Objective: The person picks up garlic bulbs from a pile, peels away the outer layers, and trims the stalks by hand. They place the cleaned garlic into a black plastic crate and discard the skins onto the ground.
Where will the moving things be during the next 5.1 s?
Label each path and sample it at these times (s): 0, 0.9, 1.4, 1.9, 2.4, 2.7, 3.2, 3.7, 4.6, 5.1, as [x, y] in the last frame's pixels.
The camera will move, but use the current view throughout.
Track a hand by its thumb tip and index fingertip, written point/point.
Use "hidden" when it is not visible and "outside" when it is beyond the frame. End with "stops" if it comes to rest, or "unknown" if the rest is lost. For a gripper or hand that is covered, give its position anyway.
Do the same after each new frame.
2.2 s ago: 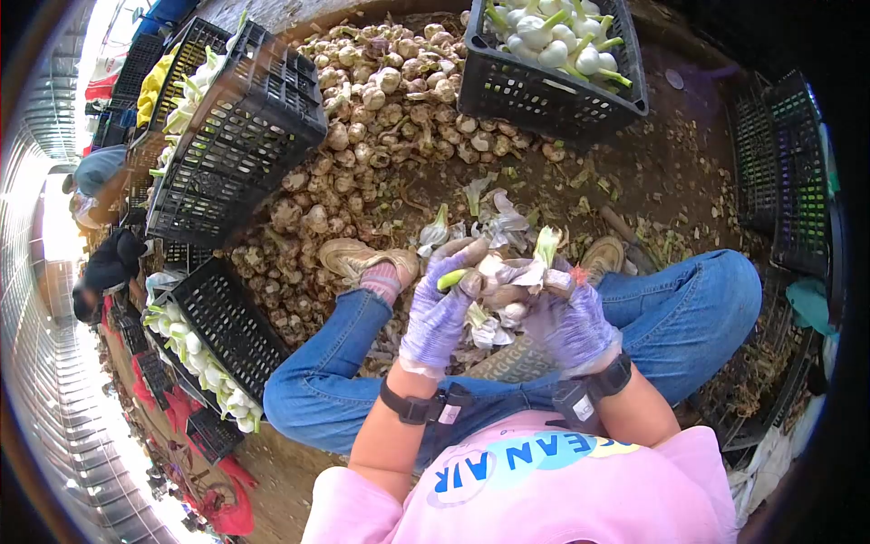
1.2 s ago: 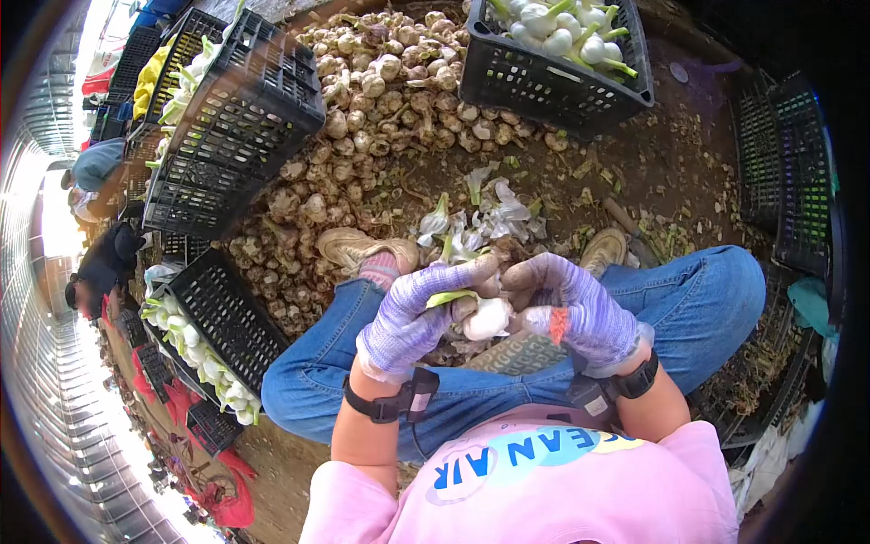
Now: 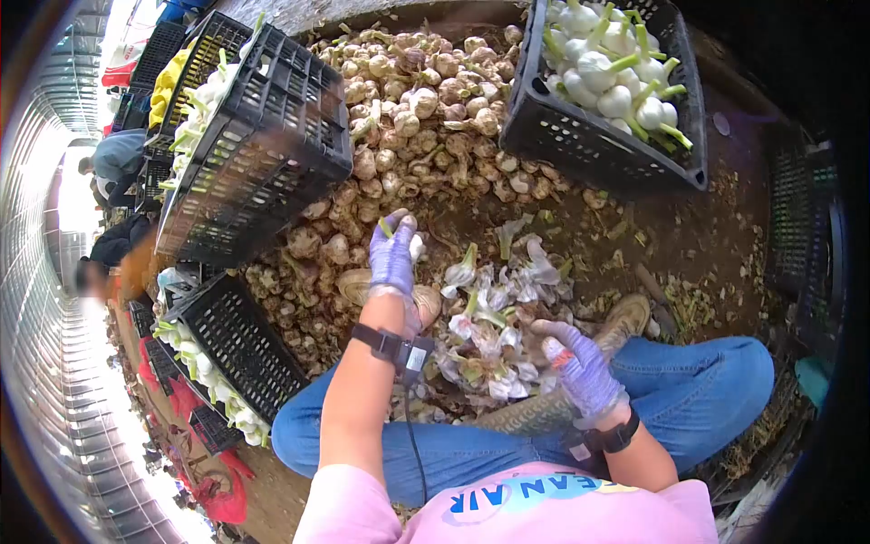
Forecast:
small garlic bulb with green stalk: [412, 246] [503, 358] [492, 440] [496, 430] [487, 435] [486, 430] [485, 444] [487, 440] [464, 429] [453, 441]
garlic bulb with green stalk: hidden [517, 325] [517, 410] [516, 380] [520, 394] [521, 384] [519, 404] [509, 403] [478, 381] [494, 425]
left hand: [405, 215]/[407, 216] [531, 355]/[517, 303] [526, 446]/[517, 387] [513, 401]/[508, 347] [491, 409]/[505, 350] [499, 405]/[501, 359] [504, 434]/[516, 370] [505, 432]/[506, 359] [455, 400]/[460, 342] [464, 424]/[477, 391]
right hand: [546, 350]/[537, 329] [552, 340]/[549, 314] [547, 410]/[539, 389] [550, 390]/[547, 369] [592, 346]/[586, 325] [536, 404]/[543, 352] [550, 398]/[547, 369] [576, 362]/[571, 336] [639, 334]/[633, 300] [526, 426]/[523, 386]

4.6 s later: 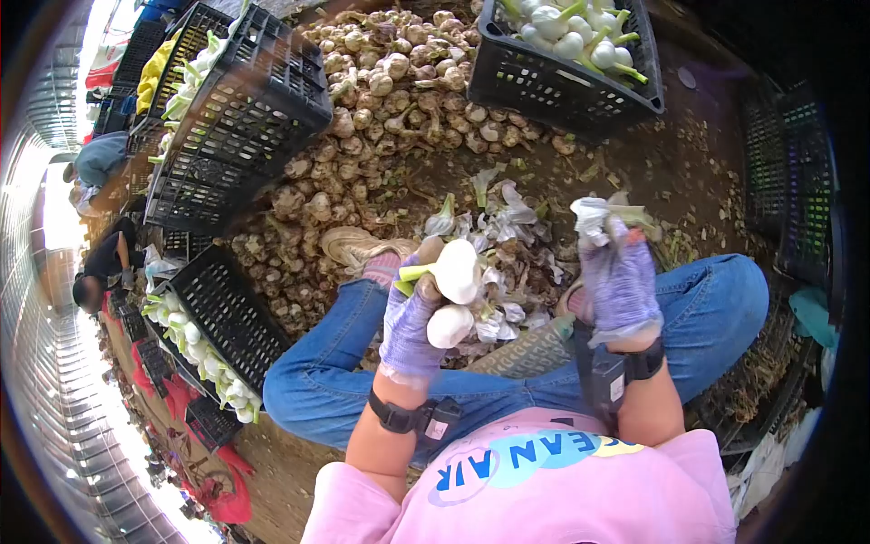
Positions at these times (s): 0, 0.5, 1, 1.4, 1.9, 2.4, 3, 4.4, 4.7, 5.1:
small garlic bulb with green stalk: [449, 326] [438, 338] [435, 341] [437, 298] hidden hidden hidden hidden hidden hidden
garlic bulb with green stalk: [457, 271] [479, 313] [481, 329] [439, 248] hidden hidden hidden hidden hidden hidden
garlic bulb with long green stalk: hidden hidden hidden hidden hidden [380, 77] [500, 251] [488, 275] [450, 265] [460, 243]
left hand: [434, 283]/[437, 240] [447, 315]/[457, 282] [461, 321]/[475, 289] [405, 252]/[439, 238] [192, 103]/[185, 112] [393, 91]/[382, 67] [515, 293]/[487, 241] [472, 276]/[485, 244] [419, 254]/[444, 234] [428, 233]/[453, 218]
right hand: [613, 221]/[602, 198] [511, 306]/[503, 266] [509, 336]/[500, 301] [482, 362]/[478, 350] [507, 300]/[501, 297] [527, 247]/[514, 229] [525, 251]/[518, 237] [561, 271]/[523, 260] [643, 221]/[605, 201] [488, 320]/[486, 310]

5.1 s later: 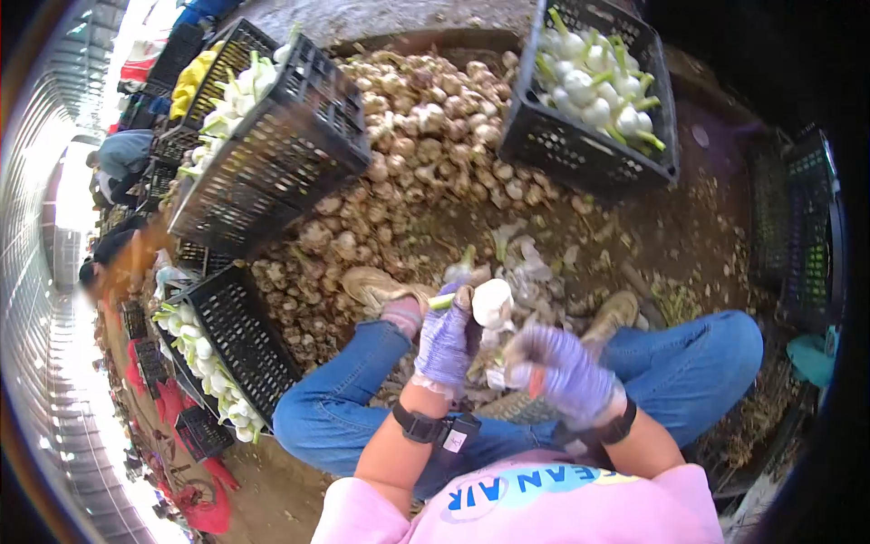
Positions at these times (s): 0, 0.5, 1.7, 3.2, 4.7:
garlic bulb with long green stalk: [492, 303] [287, 39] stops
left hand: [462, 290]/[483, 276] [348, 140]/[355, 132] [536, 357]/[493, 304] [490, 326]/[508, 302] [472, 182]/[468, 169]
right hand: [511, 371]/[509, 363] [522, 335]/[521, 325] [533, 324]/[525, 302] [593, 311]/[549, 310] [540, 323]/[531, 306]

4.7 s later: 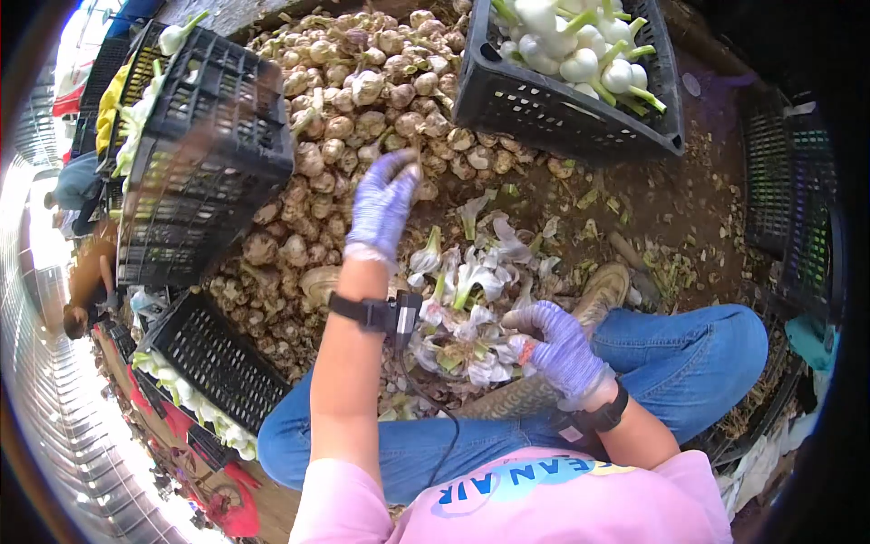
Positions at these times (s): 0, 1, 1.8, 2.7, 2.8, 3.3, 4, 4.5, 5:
garlic bulb with green stalk: hidden [485, 399] [491, 408] [446, 343] [465, 353] [476, 335] hidden hidden hidden
large garlic bulb with thick stalk: hidden hidden hidden hidden hidden hidden hidden [357, 79] [481, 369]
left hand: [420, 174]/[414, 155] [508, 421]/[471, 372] [475, 417]/[474, 353] [409, 371]/[425, 325] [424, 377]/[440, 334] [435, 347]/[452, 313] [417, 123]/[392, 98] [373, 113]/[369, 79] [496, 384]/[464, 372]
right hand: [519, 345]/[507, 324] [517, 395]/[505, 361] [551, 389]/[512, 362] [550, 403]/[590, 347] [516, 411]/[537, 368] [534, 355]/[539, 318] [517, 328]/[515, 312] [524, 293]/[517, 277] [518, 363]/[505, 328]

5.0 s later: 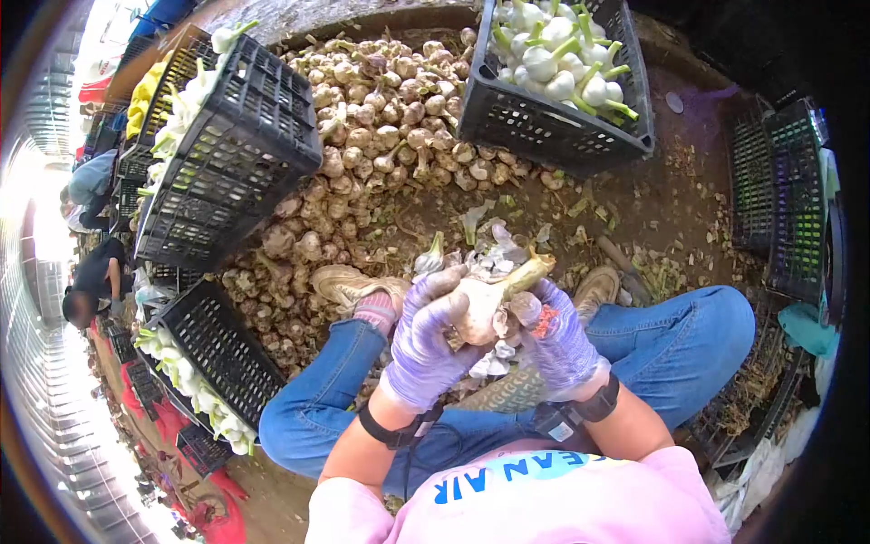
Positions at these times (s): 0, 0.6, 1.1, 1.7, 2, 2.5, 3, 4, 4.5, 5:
large garlic bulb with thick stalk: [478, 309] [470, 342] [471, 338] [486, 319] [478, 329] [488, 321] [484, 316] [472, 332] [484, 336] [480, 335]
left hand: [492, 331]/[464, 294] [479, 397]/[452, 313] [476, 368]/[468, 314] [494, 370]/[468, 287] [438, 302]/[487, 305] [485, 335]/[485, 293] [479, 348]/[470, 282] [475, 374]/[465, 295] [505, 374]/[483, 315] [499, 375]/[463, 307]
right hand: [510, 302]/[499, 279] [511, 349]/[500, 327] [511, 344]/[501, 328] [510, 338]/[499, 307] [506, 360]/[498, 325] [536, 355]/[505, 313] [588, 302]/[543, 287] [556, 293]/[557, 259] [518, 339]/[514, 321] [511, 350]/[515, 327]

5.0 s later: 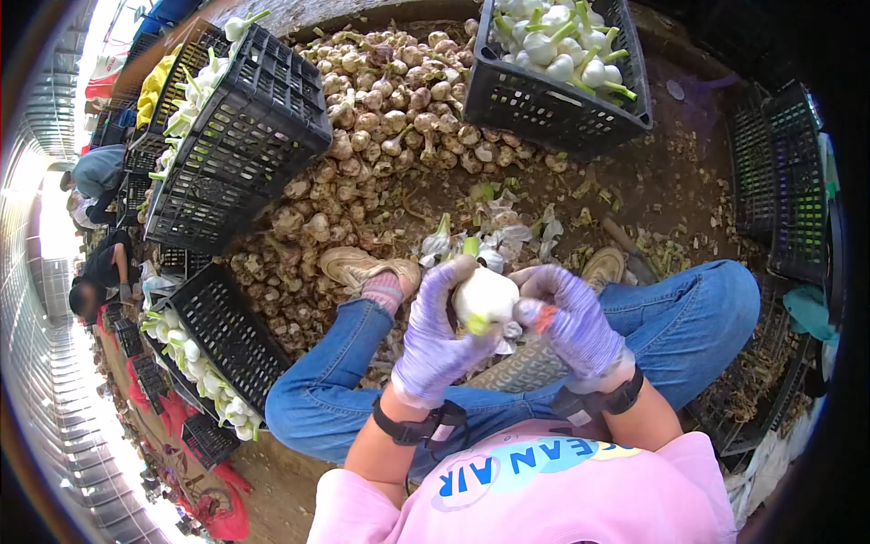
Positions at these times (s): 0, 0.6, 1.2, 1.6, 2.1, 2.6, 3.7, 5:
large garlic bulb with thick stalk: [487, 298] [492, 310] [486, 293] [490, 290] [459, 276] [615, 54] stops
left hand: [506, 334]/[469, 264] [476, 321]/[478, 273] [500, 321]/[497, 291] [499, 319]/[491, 291] [422, 277]/[441, 249] [458, 141]/[449, 129] [494, 321]/[458, 260] [428, 284]/[475, 275]
right hand: [518, 308]/[521, 287] [542, 277]/[549, 255] [521, 308]/[518, 283] [517, 306]/[523, 285] [528, 303]/[526, 265] [521, 280]/[520, 256] [517, 285]/[503, 265] [512, 311]/[505, 276]

